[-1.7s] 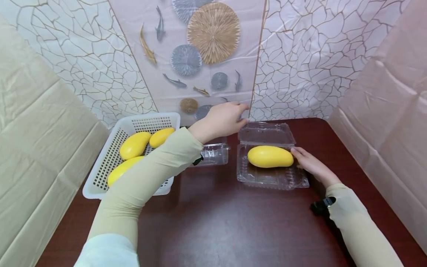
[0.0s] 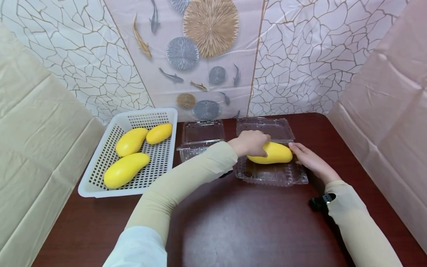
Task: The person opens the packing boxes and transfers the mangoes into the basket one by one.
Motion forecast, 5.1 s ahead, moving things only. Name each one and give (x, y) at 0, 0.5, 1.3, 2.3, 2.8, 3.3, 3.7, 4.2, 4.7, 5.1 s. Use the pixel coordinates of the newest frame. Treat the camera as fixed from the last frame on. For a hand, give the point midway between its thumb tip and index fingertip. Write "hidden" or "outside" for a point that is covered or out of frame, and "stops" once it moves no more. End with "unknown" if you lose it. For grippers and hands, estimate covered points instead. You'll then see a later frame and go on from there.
large yellow mango: (270, 154) (271, 154) (276, 169) (272, 170) (269, 169) (268, 164) (264, 152) (257, 131) (231, 125) (202, 120)
left hand: (272, 148) (273, 151) (276, 167) (273, 169) (271, 167) (272, 160) (267, 150) (259, 132) (234, 126) (206, 121)

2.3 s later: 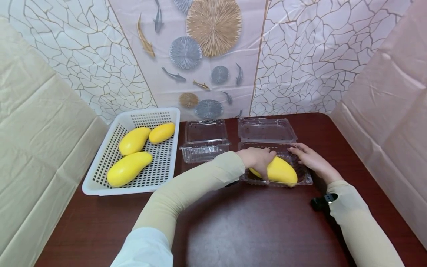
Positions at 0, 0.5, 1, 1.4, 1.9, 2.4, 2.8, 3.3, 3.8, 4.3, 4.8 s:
large yellow mango: (274, 170) (271, 169) (271, 163) (267, 152) (259, 131) (233, 124) (205, 119) (170, 118) (151, 129) (151, 138) (152, 151)
left hand: (276, 168) (274, 167) (274, 160) (269, 150) (262, 132) (237, 125) (209, 120) (174, 120) (157, 130) (158, 140) (160, 144)

